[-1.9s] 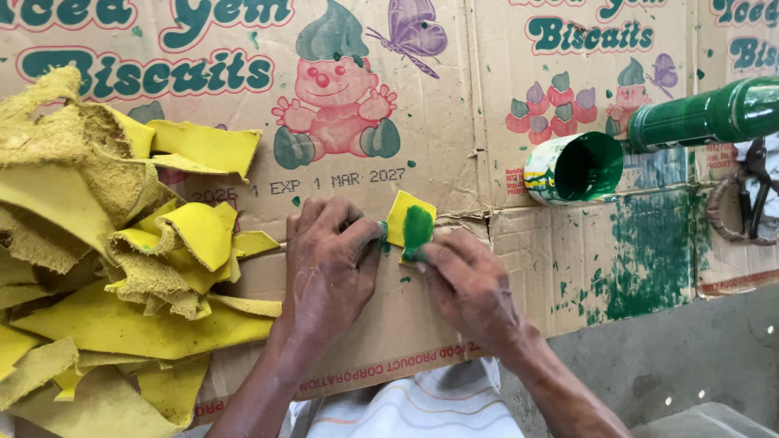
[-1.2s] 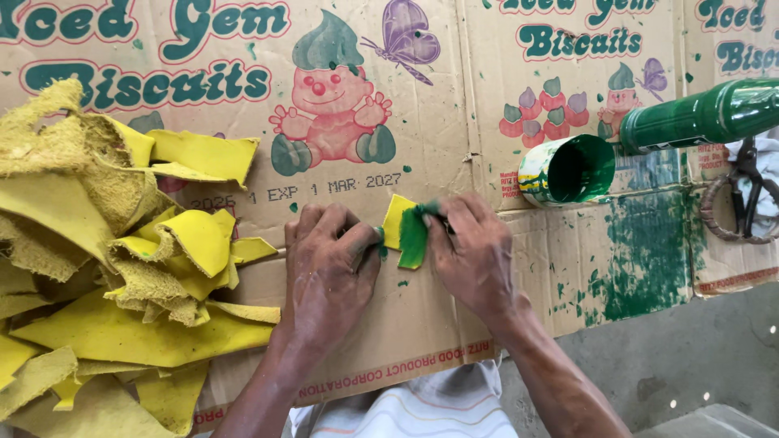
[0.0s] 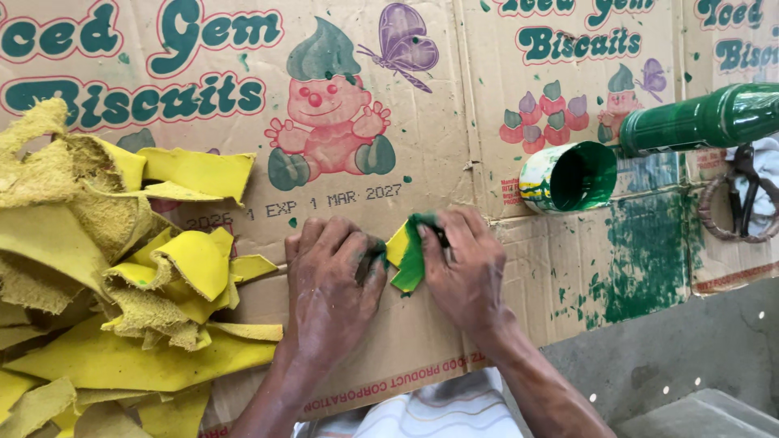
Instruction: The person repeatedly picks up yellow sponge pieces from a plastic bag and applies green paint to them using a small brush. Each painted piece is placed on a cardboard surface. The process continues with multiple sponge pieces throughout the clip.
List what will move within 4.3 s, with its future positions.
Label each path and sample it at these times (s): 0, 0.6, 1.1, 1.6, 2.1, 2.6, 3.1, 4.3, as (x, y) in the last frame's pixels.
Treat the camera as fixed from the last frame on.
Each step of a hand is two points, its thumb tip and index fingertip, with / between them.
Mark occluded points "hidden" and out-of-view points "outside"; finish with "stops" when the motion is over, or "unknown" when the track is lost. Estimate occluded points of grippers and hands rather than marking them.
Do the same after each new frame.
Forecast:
small notched sponge piece: (407, 253) (407, 248) (405, 250) (406, 252) (407, 245) (411, 246) (406, 250) (390, 264)
small green paint dauber: (424, 223) (396, 260) (393, 267) (407, 260) (402, 262) (419, 263) (422, 216) (404, 237)
left hand: (382, 267)/(380, 249) (367, 260)/(374, 243) (361, 260)/(367, 240) (370, 266)/(371, 244) (376, 267)/(378, 245) (378, 270)/(378, 247) (376, 271)/(377, 249) (399, 308)/(362, 225)
right hand: (431, 241)/(436, 230) (411, 258)/(411, 244) (408, 267)/(404, 254) (414, 262)/(413, 246) (415, 277)/(416, 263) (423, 274)/(427, 261) (423, 224)/(431, 213) (405, 247)/(407, 233)

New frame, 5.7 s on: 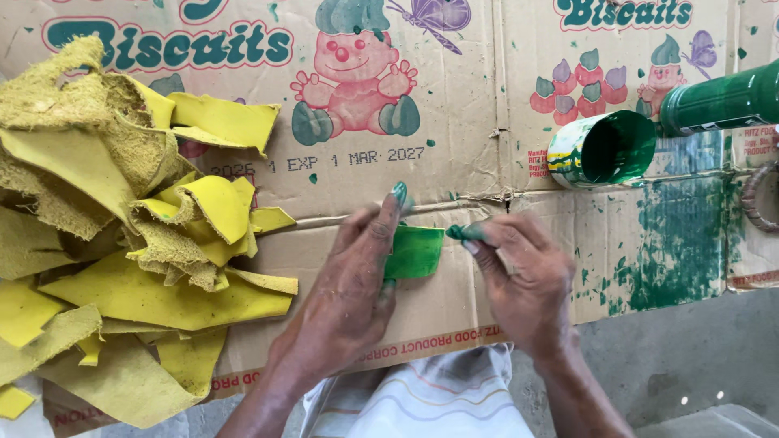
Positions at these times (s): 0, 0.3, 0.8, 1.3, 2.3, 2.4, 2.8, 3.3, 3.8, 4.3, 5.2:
small notched sponge piece: (413, 252) (409, 247) (406, 246) (399, 228) (400, 227) (399, 228) (405, 233) (404, 238) (421, 251) (438, 248) outside
small green paint dauber: (460, 232) (425, 225) (431, 259) (444, 211) (425, 217) (422, 219) (393, 282) (453, 253) (479, 219) (512, 238) outside
left hand: (387, 285)/(381, 190) (370, 270)/(358, 178) (360, 260)/(367, 174) (389, 282)/(355, 199) (400, 270)/(371, 195) (400, 270)/(372, 195) (366, 297)/(376, 205) (404, 278)/(378, 181) (413, 290)/(376, 183) (432, 290)/(403, 182) outside
right hand: (464, 247)/(469, 231) (446, 230)/(440, 216) (456, 268)/(436, 255) (451, 224)/(454, 209) (433, 227)/(433, 211) (430, 231)/(431, 215) (412, 298)/(405, 277) (459, 266)/(462, 252) (480, 233)/(487, 223) (513, 244)/(523, 238) outside

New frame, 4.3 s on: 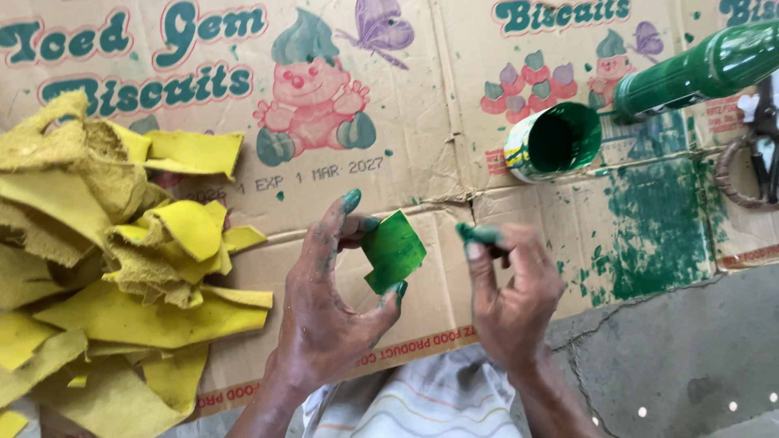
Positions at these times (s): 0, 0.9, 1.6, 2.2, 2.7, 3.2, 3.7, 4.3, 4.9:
small notched sponge piece: (393, 251) outside outside hidden hidden hidden hidden hidden hidden
long curved sponge piece: (195, 151) (195, 151) (195, 151) (195, 151) (195, 151) (195, 151) (74, 154) (336, 226) (375, 197)
small green paint dauber: (470, 234) outside outside outside outside (564, 53) (418, 209) (482, 233) (511, 231)
left hand: (396, 291)/(348, 192) outside outside unknown
right hand: (472, 240)/(480, 232) outside outside outside outside (587, 63)/(596, 30) (426, 211)/(442, 189) (487, 237)/(514, 215) (518, 233)/(543, 216)

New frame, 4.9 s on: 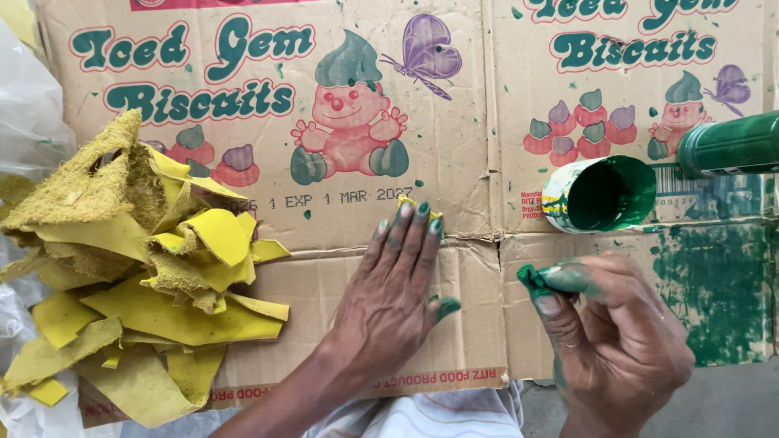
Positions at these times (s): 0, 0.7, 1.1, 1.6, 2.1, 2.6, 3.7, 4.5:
long curved sponge piece: (416, 219) (404, 253) (408, 252) (400, 258) (459, 254) (492, 332) (414, 250) (416, 249)
small green paint dauber: (533, 279) (538, 294) (516, 298) (569, 279) (591, 236) (609, 198) (423, 242) (421, 206)
left hand: (451, 296)/(431, 223) (417, 149)/(413, 127) (407, 270)/(411, 217) (391, 258)/(384, 211) (436, 274)/(445, 249) (495, 307)/(497, 236) (393, 323)/(409, 281) (394, 324)/(410, 276)
right hand: (539, 282)/(567, 270) (545, 301)/(570, 290) (520, 299)/(547, 288) (580, 281)/(596, 269) (601, 193)/(600, 187) (621, 201)/(623, 182) (431, 251)/(431, 238) (431, 222)/(429, 210)

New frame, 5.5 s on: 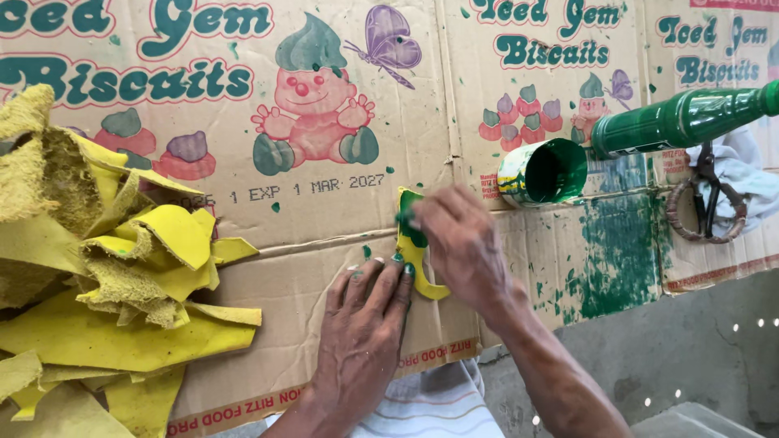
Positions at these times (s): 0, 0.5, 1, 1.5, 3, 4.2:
long curved sponge piece: (411, 242) (415, 243) (416, 251) (419, 252) (415, 263) (410, 241)
small green paint dauber: (410, 215) (407, 271) (427, 302) (443, 307) (402, 215) (401, 254)
left hand: (392, 322)/(403, 270) (364, 238)/(389, 188) (371, 223)/(402, 192) (381, 228)/(407, 195) (374, 211)/(389, 199) (373, 203)/(377, 189)
right hand: (417, 219)/(414, 206) (425, 267)/(416, 251) (447, 309)/(431, 292) (466, 317)/(451, 300) (420, 219)/(415, 207) (419, 256)/(409, 248)

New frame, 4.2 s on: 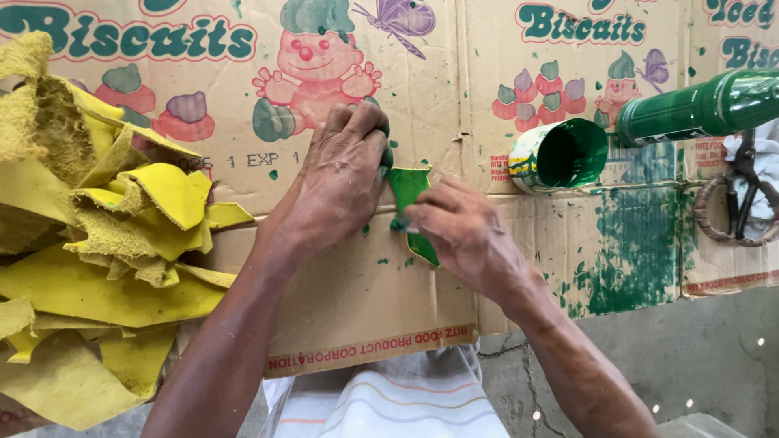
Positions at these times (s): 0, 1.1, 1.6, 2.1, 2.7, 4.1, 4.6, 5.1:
small green paint dauber: (400, 223) (412, 223) (416, 166) (429, 268) (413, 170) (457, 256) (413, 161) (424, 269)
left hand: (376, 166)/(381, 151) (383, 167)/(388, 146) (388, 157)/(388, 119) (391, 155)/(392, 122) (385, 156)/(383, 119) (387, 158)/(407, 146) (380, 154)/(382, 111) (381, 154)/(381, 114)
right hand: (420, 226)/(409, 216) (425, 232)/(421, 215) (434, 171)/(427, 161) (458, 275)/(435, 262) (424, 182)/(421, 167) (476, 256)/(462, 248) (421, 174)/(422, 160) (453, 275)/(432, 264)

